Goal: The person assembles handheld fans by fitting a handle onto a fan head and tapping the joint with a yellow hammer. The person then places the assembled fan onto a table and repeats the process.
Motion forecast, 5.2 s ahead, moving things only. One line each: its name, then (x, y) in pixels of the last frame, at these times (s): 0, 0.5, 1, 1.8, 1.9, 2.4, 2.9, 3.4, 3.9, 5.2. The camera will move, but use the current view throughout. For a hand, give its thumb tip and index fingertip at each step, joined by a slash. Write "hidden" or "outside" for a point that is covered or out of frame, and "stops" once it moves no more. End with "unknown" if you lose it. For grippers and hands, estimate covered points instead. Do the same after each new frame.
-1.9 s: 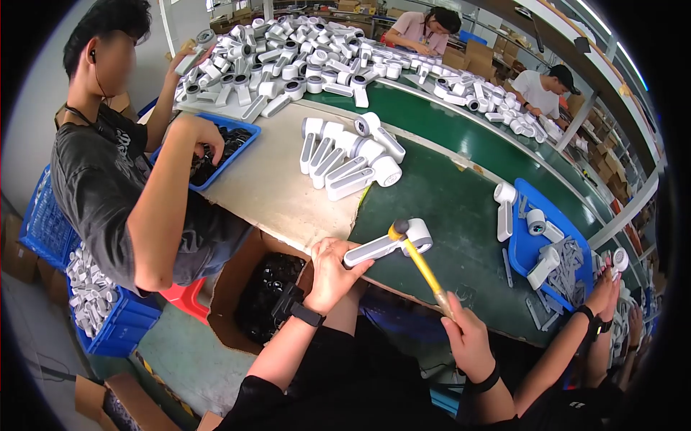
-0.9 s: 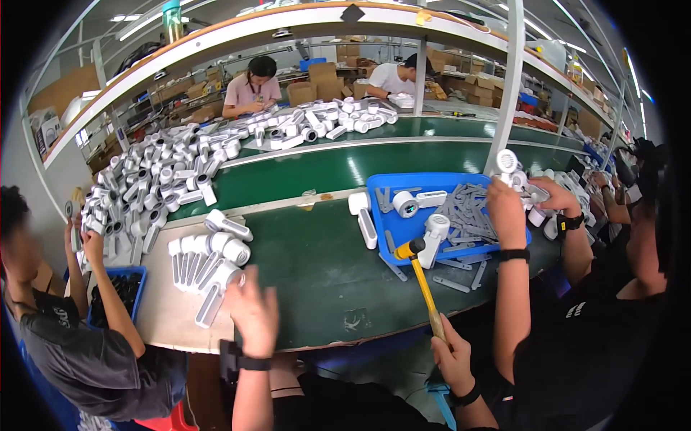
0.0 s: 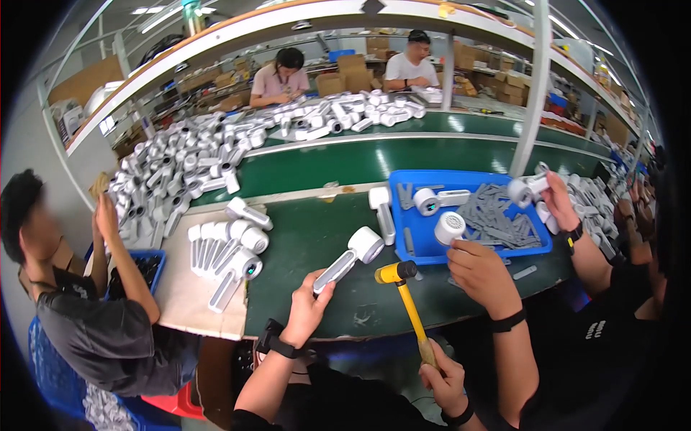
yellow hammer: (410, 308) (335, 301) (327, 299) (312, 319) (315, 304) (316, 310) (341, 297) (344, 304) (311, 317) (443, 292)
white handheld fan: (350, 260) (307, 290) (306, 289) (310, 290) (310, 290) (311, 289) (311, 290) (291, 298) (290, 303) (260, 275)
left hand: (333, 284)/(327, 273) (294, 310)/(288, 300) (297, 310)/(288, 297) (296, 317)/(283, 313) (296, 316)/(283, 313) (295, 316)/(284, 311) (294, 315)/(283, 309) (261, 311)/(278, 308) (282, 323)/(273, 317) (267, 295)/(250, 281)
right hand: (423, 369)/(428, 341) (373, 352)/(369, 322) (371, 348)/(361, 321) (365, 353)/(349, 328) (360, 353)/(346, 325) (363, 352)/(350, 327) (384, 334)/(377, 307) (386, 350)/(378, 323) (360, 353)/(347, 328) (462, 341)/(466, 317)

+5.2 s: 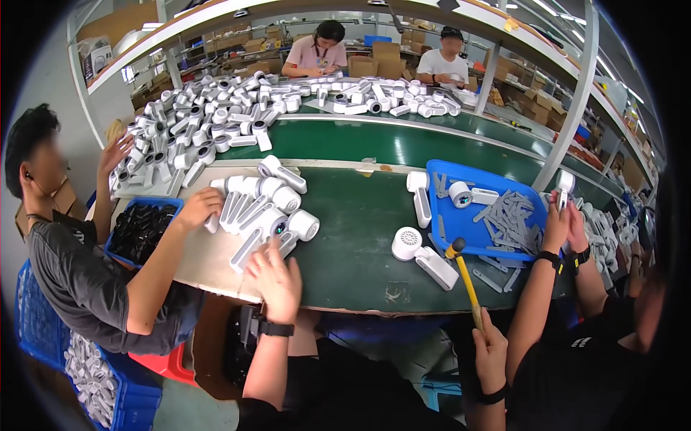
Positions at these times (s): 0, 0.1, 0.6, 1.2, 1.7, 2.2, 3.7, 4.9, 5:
yellow hammer: (468, 282) (468, 289) (408, 299) (358, 292) (353, 290) (342, 289) (368, 288) (365, 280) (364, 283)
white handheld fan: (423, 258) (423, 258) (368, 267) (338, 270) (338, 266) (340, 265) (327, 274) stops
left hand: (293, 261)/(278, 243) (350, 274)/(343, 249) (360, 303)/(349, 277) (321, 289)/(312, 280) (322, 294)/(309, 283) (320, 293)/(308, 285) (307, 289)/(295, 283) (318, 290)/(303, 285) (318, 290)/(303, 285)
right hand: (477, 332)/(485, 309) (479, 337)/(486, 315) (431, 350)/(433, 325) (399, 336)/(393, 309) (399, 335)/(391, 307) (391, 338)/(383, 309) (407, 334)/(403, 304) (397, 333)/(392, 305) (400, 330)/(395, 302)

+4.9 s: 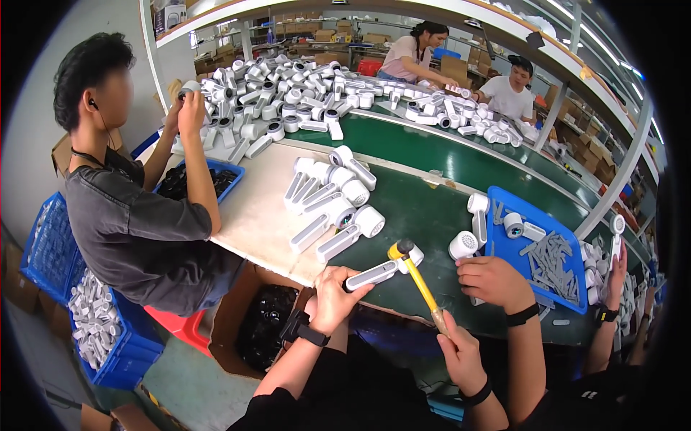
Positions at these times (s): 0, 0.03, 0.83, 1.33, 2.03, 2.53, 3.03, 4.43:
yellow hammer: (421, 286) (419, 289) (495, 313) (464, 307) (435, 303) (424, 303) (424, 302) (434, 284)
white handheld fan: (385, 269) (385, 269) (369, 245) stops
white handheld fan: (466, 253) (466, 253) (466, 253) (435, 278) (422, 274) (420, 274) (422, 274) (388, 272)
left hand: (369, 286)/(357, 278) (370, 286)/(357, 278) (434, 296)/(433, 264) (415, 296)/(413, 278) (400, 292)/(395, 282) (395, 296)/(388, 285) (394, 298)/(384, 288) (372, 291)/(365, 280)
right hand: (437, 342)/(440, 314) (439, 340)/(443, 313) (490, 359)/(502, 339) (468, 360)/(478, 336) (457, 353)/(461, 328) (452, 356)/(455, 329) (449, 358)/(451, 331) (448, 346)/(455, 317)

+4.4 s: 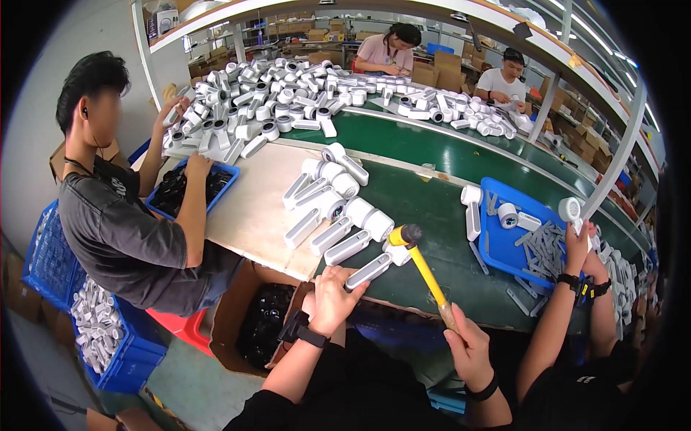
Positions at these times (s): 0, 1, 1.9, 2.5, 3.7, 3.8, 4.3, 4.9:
yellow hammer: (426, 275) (421, 275) (435, 274) (459, 283) (437, 267) (424, 274) (421, 275) (395, 276)
white handheld fan: (342, 226) (342, 226) (277, 206) stops
white handheld fan: (361, 238) (361, 238) (302, 193) (294, 203) stops
white handheld fan: (380, 264) (382, 255) (326, 193) (319, 197) stops
white handheld fan: (472, 210) (472, 210) (472, 210) (463, 207) (407, 249) (403, 248) (408, 247) (410, 248)
left hand: (366, 284)/(358, 273) (371, 276)/(364, 262) (318, 204)/(315, 193) (466, 226)/(454, 207) (384, 263)/(379, 253) (382, 264)/(377, 253) (384, 264)/(379, 253) (382, 271)/(375, 254)
right hand: (444, 337)/(449, 307) (445, 327)/(447, 300) (445, 327)/(453, 303) (458, 338)/(471, 314) (449, 323)/(456, 297) (449, 322)/(453, 295) (444, 320)/(447, 292) (430, 328)/(430, 301)

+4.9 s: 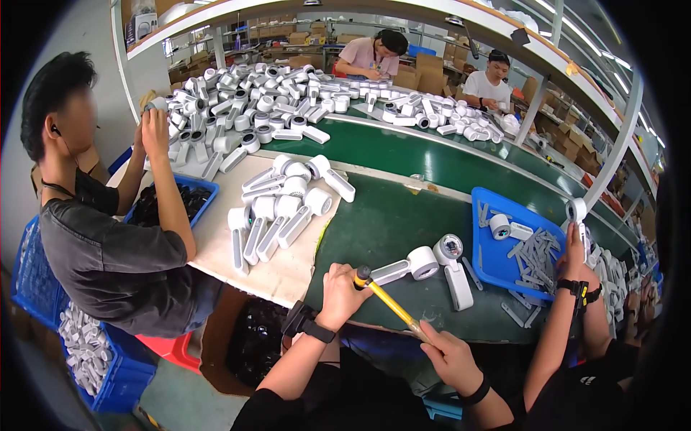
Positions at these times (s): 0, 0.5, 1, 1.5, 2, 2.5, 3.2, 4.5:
yellow hammer: (390, 302) (405, 297) (427, 289) (430, 290) (414, 278) (389, 295) (420, 276) (421, 289)
white handheld fan: (403, 268) (402, 268) (401, 271) (387, 275) (368, 274) (371, 275) (377, 275) (348, 268)
left hand: (374, 292)/(366, 274) (375, 289)/(367, 275) (374, 290)/(369, 275) (357, 279)/(363, 270) (352, 290)/(345, 282) (352, 293)/(344, 282) (362, 285)/(354, 276) (344, 277)/(333, 269)
right hand: (428, 352)/(427, 325) (437, 347)/(438, 320) (449, 339)/(454, 313) (447, 348)/(450, 319) (435, 340)/(440, 312) (421, 347)/(419, 320) (447, 327)/(451, 306) (441, 336)/(442, 311)

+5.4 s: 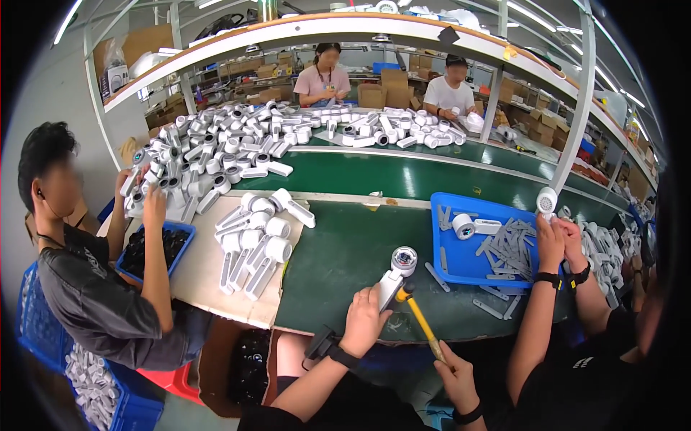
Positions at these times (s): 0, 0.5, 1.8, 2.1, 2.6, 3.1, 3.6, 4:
yellow hammer: (420, 321) (383, 304) (359, 320) (381, 311) (393, 300) (386, 305) (341, 288) (333, 300)
white handheld fan: (394, 277) (362, 284) (364, 283) (362, 285) (362, 287) (329, 280) (313, 281) (312, 279)
left hand: (392, 313)/(380, 286) (344, 303)/(337, 293) (346, 306)/(334, 301) (346, 306)/(339, 296) (346, 305)/(339, 295) (299, 290)/(314, 290) (303, 301)/(295, 294) (305, 302)/(295, 295)
right hand: (437, 366)/(442, 342) (416, 353)/(416, 327) (401, 360)/(396, 334) (413, 353)/(412, 328) (419, 342)/(419, 317) (416, 357)/(413, 330) (377, 333)/(374, 307) (372, 339)/(366, 315)

